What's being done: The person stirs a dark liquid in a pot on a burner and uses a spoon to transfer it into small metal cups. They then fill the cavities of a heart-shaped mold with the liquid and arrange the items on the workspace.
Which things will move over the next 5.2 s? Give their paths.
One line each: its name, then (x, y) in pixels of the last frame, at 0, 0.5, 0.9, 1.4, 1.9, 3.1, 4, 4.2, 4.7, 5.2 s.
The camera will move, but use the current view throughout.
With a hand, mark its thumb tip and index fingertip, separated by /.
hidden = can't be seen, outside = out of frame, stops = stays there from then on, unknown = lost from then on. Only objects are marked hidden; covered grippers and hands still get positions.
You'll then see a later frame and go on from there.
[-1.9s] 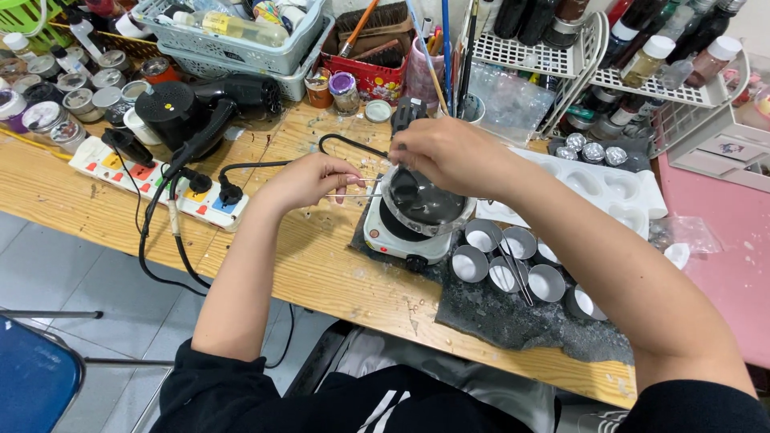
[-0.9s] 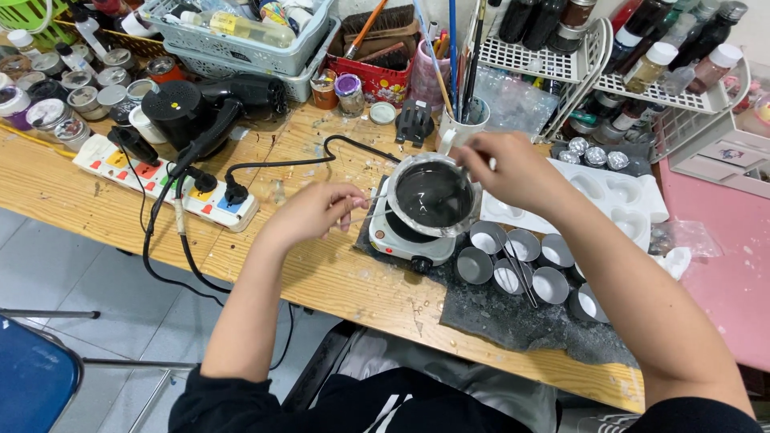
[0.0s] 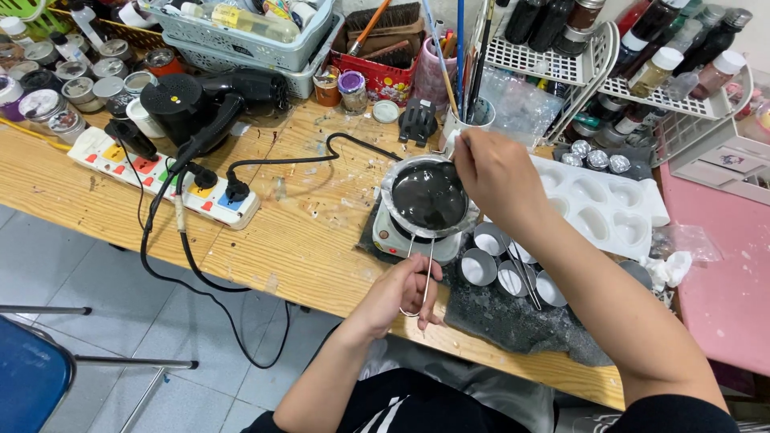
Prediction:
metal spoon: (452, 176) (460, 169) (461, 162) (460, 161) (467, 200) (462, 206) (472, 179) (471, 183) (478, 171) (475, 186)
left hand: (414, 254)/(435, 277) (413, 249)/(429, 280) (407, 247)/(423, 280) (411, 246)/(430, 280) (414, 247)/(434, 278) (422, 251)/(442, 276) (411, 256)/(432, 275) (393, 256)/(416, 266) (362, 227)/(373, 236) (355, 200)/(359, 200)
right hand: (456, 144)/(466, 146) (466, 159)/(464, 157) (488, 171)/(471, 161) (491, 180)/(479, 169) (485, 203)/(482, 198) (469, 221)/(477, 211) (486, 178)/(478, 172) (491, 180)/(479, 174) (503, 196)/(495, 183) (495, 191)/(494, 186)

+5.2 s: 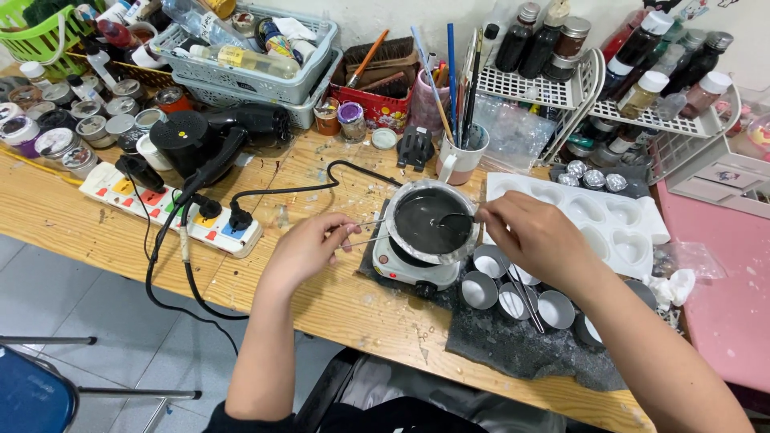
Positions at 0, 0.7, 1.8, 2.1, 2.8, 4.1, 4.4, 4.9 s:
metal spoon: (467, 216) (425, 191) (423, 216) (470, 192) (481, 198) (431, 195) (422, 193) (408, 191)
left hand: (352, 230)/(356, 230) (354, 183)/(370, 182) (360, 179)/(373, 180) (354, 197)/(363, 194) (374, 271)/(390, 269) (399, 280)/(417, 267) (405, 283)/(423, 269) (382, 270)/(403, 263)
right hand: (487, 222)/(486, 217) (420, 176)/(425, 173) (424, 207)/(422, 202) (472, 174)/(469, 182) (510, 192)/(498, 192) (422, 155)/(438, 159) (445, 155)/(457, 158) (393, 163)/(408, 160)

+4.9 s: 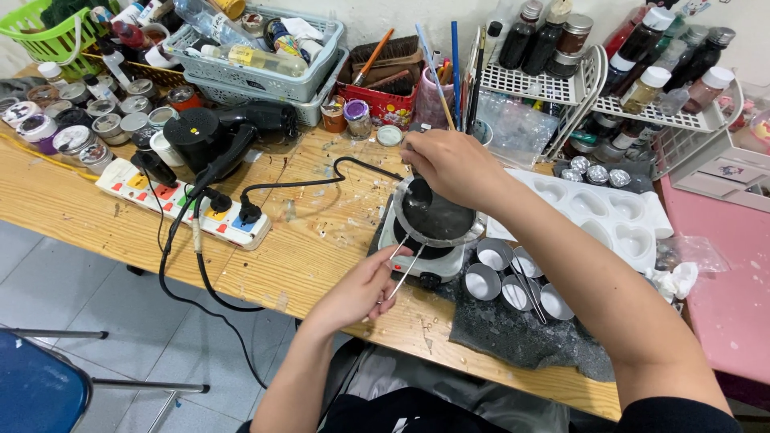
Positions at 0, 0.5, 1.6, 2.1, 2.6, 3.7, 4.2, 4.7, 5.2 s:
metal spoon: (417, 183) (432, 195) (443, 191) (443, 177) (438, 181) (468, 168) (451, 195) (454, 208) (464, 213)
left hand: (391, 261)/(412, 255) (375, 246)/(397, 251) (378, 247)/(397, 254) (379, 253)/(401, 256) (379, 254)/(399, 259) (385, 257)/(404, 263) (392, 261)/(412, 264) stops
right hand: (404, 156)/(417, 153) (426, 171)/(431, 171) (437, 160)/(442, 162) (438, 132)/(450, 134) (426, 128)/(439, 131) (491, 169)/(485, 163) (484, 209)/(476, 205) (490, 217)/(482, 213) (494, 227)/(487, 223)

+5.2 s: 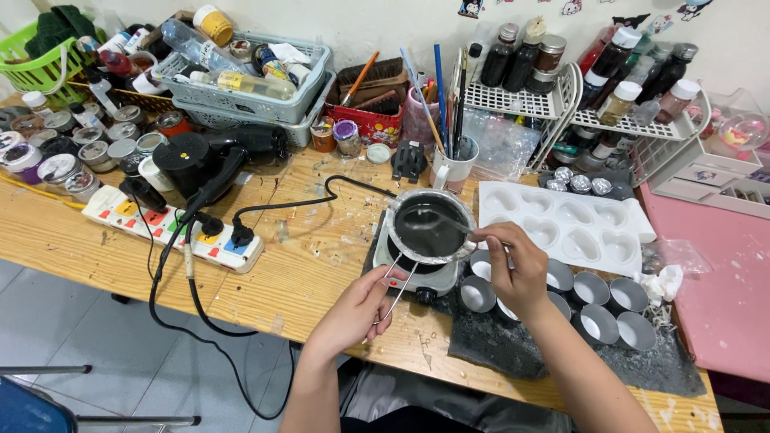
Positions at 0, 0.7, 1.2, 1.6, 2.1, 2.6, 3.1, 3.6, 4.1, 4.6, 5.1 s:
metal spoon: (457, 225) (457, 212) (478, 203) (454, 210) (463, 215) (462, 220) (460, 219) (450, 207) (465, 198) (483, 205) (506, 202)
left hand: (387, 278)/(406, 280) (387, 282)/(408, 281) (410, 293)/(436, 305) (413, 273)/(429, 299) (414, 271)/(426, 298) (416, 272)/(430, 298) (415, 273)/(428, 297) (413, 271)/(425, 295) (396, 261)/(399, 285) (389, 256)/(391, 280) (388, 254)/(387, 277)
right hand: (487, 237)/(480, 234) (472, 200)/(467, 201) (499, 182)/(491, 188) (473, 210)/(451, 205) (496, 222)/(481, 215) (493, 234)/(480, 226) (490, 233)/(473, 223) (472, 215)/(461, 204) (491, 198)/(478, 192) (528, 198)/(514, 198) (563, 206)/(546, 204)

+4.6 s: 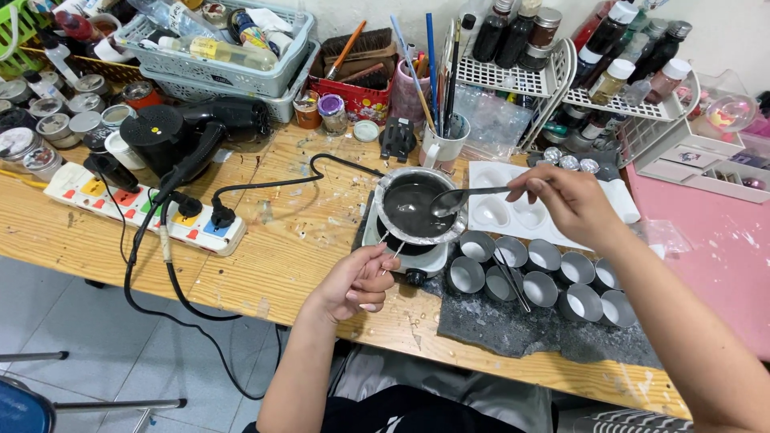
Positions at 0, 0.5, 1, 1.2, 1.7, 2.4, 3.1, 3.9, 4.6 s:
metal spoon: (481, 191) (504, 188) (505, 214) (501, 209) (520, 217) (511, 232) (476, 240) (522, 220) (474, 208)
left hand: (383, 244)/(385, 269) (382, 242)/(381, 266) (384, 242)/(385, 266) (386, 243)/(385, 267) (387, 245)/(387, 269) (389, 245)/(387, 269) (403, 252)/(412, 277) (411, 257)/(423, 281) (429, 270)/(447, 291)
right hand: (528, 184)/(514, 184) (563, 192)/(545, 190) (554, 225)/(537, 222) (550, 226)/(535, 218) (567, 239)/(552, 231) (557, 251)/(545, 247) (505, 262)/(501, 254) (562, 242)/(560, 236) (492, 207)/(482, 203)

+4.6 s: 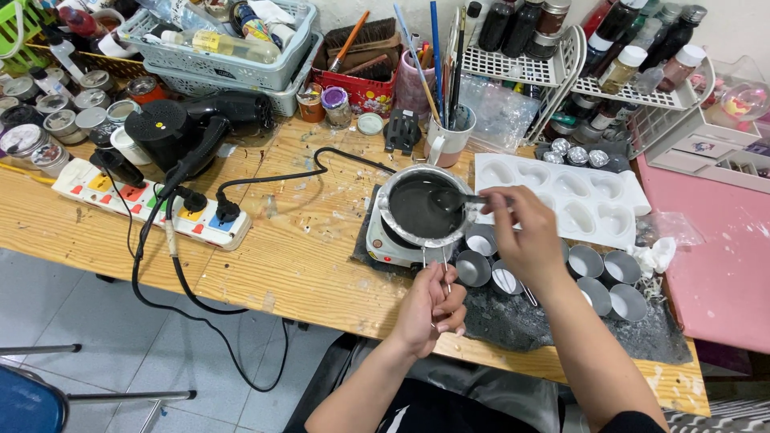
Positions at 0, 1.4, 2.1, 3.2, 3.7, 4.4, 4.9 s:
metal spoon: (475, 198) (444, 196) (437, 185) (468, 228) (459, 215) (471, 225) (470, 227)
left hand: (430, 262)/(448, 283) (425, 260)/(457, 280) (416, 258)/(443, 283) (419, 262)/(442, 283) (424, 267)/(447, 280) (421, 271)/(448, 280) (424, 277)/(449, 283)
right hand: (493, 197)/(483, 194) (450, 159)/(463, 161) (430, 171)/(431, 165) (475, 244)/(474, 230) (473, 236)/(470, 223) (488, 232)/(486, 229) (490, 232)/(485, 231)

